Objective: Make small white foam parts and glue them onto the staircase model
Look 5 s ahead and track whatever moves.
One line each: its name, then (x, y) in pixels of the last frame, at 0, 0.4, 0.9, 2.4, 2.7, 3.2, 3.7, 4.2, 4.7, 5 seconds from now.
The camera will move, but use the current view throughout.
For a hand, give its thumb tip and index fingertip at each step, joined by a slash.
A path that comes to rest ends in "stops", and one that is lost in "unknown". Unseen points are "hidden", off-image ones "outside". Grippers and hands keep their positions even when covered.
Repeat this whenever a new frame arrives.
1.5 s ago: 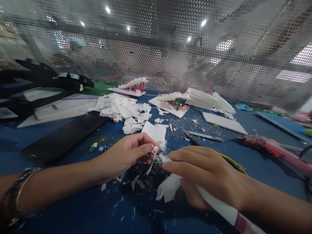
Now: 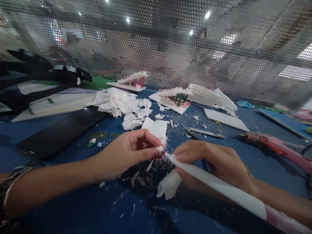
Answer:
white marker with red tip: (227, 190) (225, 187) (225, 186) (226, 193) (226, 199) (229, 193) (226, 197) (231, 191) (232, 195) (232, 200)
left hand: (163, 151)/(160, 149) (162, 152)/(157, 152) (161, 153)/(157, 152) (161, 152)/(158, 151) (161, 153)/(158, 151) (162, 151)/(160, 148) (161, 148)/(164, 146) (162, 149)/(161, 150) (164, 154)/(156, 155) (163, 153)/(156, 155)
right hand: (179, 170)/(180, 167) (180, 171)/(183, 172) (179, 169)/(182, 170) (179, 173)/(179, 173) (180, 176)/(178, 174) (181, 172)/(177, 171) (180, 168)/(177, 169) (181, 167)/(181, 167) (181, 174)/(181, 172) (180, 175)/(179, 173)

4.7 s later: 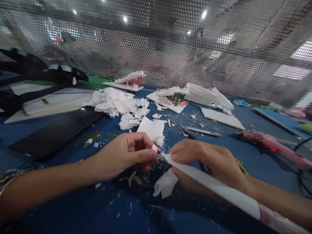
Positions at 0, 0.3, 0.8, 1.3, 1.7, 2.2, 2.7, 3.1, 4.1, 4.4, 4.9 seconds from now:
white marker with red tip: (224, 190) (224, 195) (227, 199) (228, 200) (221, 196) (213, 202) (211, 205) (209, 202) (224, 199) (223, 199) (224, 194)
left hand: (160, 153)/(153, 154) (159, 152)/(152, 154) (160, 154)/(153, 156) (159, 155)/(153, 157) (159, 154)/(152, 158) (159, 151)/(153, 154) (158, 150)/(155, 154) (158, 151)/(160, 149) (157, 149)/(160, 149) (158, 151)/(160, 148) (158, 153)/(160, 146)
right hand: (176, 172)/(176, 170) (175, 173)/(174, 171) (177, 176)/(176, 175) (177, 177)/(175, 175) (176, 174)/(175, 172) (176, 178)/(175, 180) (176, 177)/(183, 189) (177, 175)/(176, 179) (178, 177)/(177, 176) (174, 175)/(175, 175) (176, 171)/(176, 171)

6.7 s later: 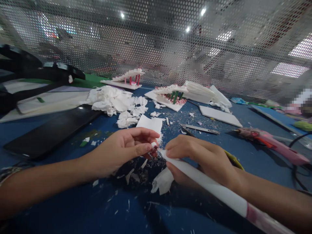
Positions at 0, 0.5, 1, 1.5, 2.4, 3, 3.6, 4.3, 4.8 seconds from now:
small white and red foam piece: (154, 146) (154, 147) (154, 147) (153, 146) (153, 144) (154, 147) (152, 152) (152, 154) (157, 161)
white marker with red tip: (214, 189) (215, 193) (216, 195) (218, 188) (217, 191) (223, 193) (225, 188) (218, 196) (236, 169)
left hand: (156, 146)/(162, 139) (157, 146)/(162, 140) (158, 145)/(161, 140) (156, 144)/(161, 144) (158, 146)/(160, 146) (156, 151)/(155, 153) (156, 157)/(154, 153) (156, 160)/(148, 154) (160, 167)/(157, 164)
right hand: (173, 166)/(172, 166) (170, 167)/(171, 167) (171, 167)/(171, 167) (174, 164)/(173, 163) (173, 168)/(172, 166) (175, 169)/(175, 169) (175, 169)/(176, 169) (171, 174)/(171, 173) (181, 142)/(180, 139)

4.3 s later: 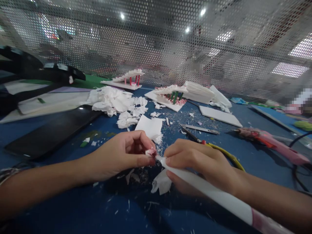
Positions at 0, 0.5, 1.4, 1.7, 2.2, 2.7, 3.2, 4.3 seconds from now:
small white and red foam piece: (151, 153) (156, 161) (157, 172) (155, 174) hidden hidden hidden (197, 129)
white marker with red tip: (217, 195) (235, 168) (178, 138) stops
foam staircase model with green pillars: (169, 96) (169, 96) (170, 97) (174, 97) (186, 116) stops
pink hot glue gun: (269, 142) (269, 142) hidden hidden hidden (284, 141) (269, 126) (242, 118)
left hand: (155, 160)/(147, 154) (159, 166)/(156, 163) (161, 175)/(163, 179) (163, 181)/(160, 177) (175, 139)/(176, 142) (204, 131)/(201, 132) (202, 132)/(200, 131) (200, 132)/(196, 130)
right hand: (171, 173)/(170, 173) (180, 142)/(179, 139) (179, 96)/(177, 89) (186, 91)/(184, 88) (213, 112)/(202, 103) (278, 145)/(302, 159) (277, 132)/(274, 138) (243, 131)/(244, 126)

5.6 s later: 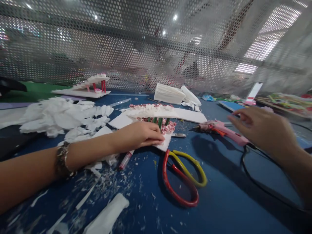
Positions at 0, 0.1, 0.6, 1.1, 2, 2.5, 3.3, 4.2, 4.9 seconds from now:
small white and red foam piece: hidden hidden (160, 138) (162, 140) (163, 138) (162, 139) (163, 133) (162, 129) (164, 130)
left hand: (161, 143)/(165, 144) (160, 142)/(165, 144) (161, 145)/(159, 146) (161, 147)/(160, 142) (161, 146)/(163, 147) (158, 141)/(161, 144) (158, 139)/(158, 144) (158, 140)/(153, 148) (157, 140)/(155, 147)
right hand: (225, 120)/(228, 122) (223, 116)/(219, 120) (168, 141)/(160, 147) (167, 147)/(166, 149) (164, 150)/(162, 150) (162, 149)/(160, 151) (169, 139)/(164, 138) (166, 134)/(164, 138) (168, 134)/(165, 136)

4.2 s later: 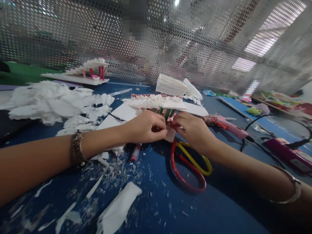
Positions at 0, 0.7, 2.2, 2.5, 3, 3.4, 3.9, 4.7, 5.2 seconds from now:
foam staircase model with green pillars: (155, 109) (155, 109) (155, 109) (155, 109) (155, 109) (155, 109) (158, 109) (154, 99) (150, 98)
left hand: (166, 131)/(161, 139) (166, 131)/(162, 139) (167, 131)/(163, 138) (167, 131)/(162, 138) (166, 131)/(163, 138) (170, 129)/(163, 138) (154, 101)/(143, 123) (121, 154)/(126, 140) (121, 151)/(128, 139)
right hand: (173, 126)/(171, 129) (175, 126)/(171, 128) (176, 127)/(170, 126) (176, 129)/(169, 128) (176, 128)/(170, 129) (186, 116)/(184, 108) (174, 98)/(168, 97) (170, 94)/(168, 82) (157, 100)/(156, 98)

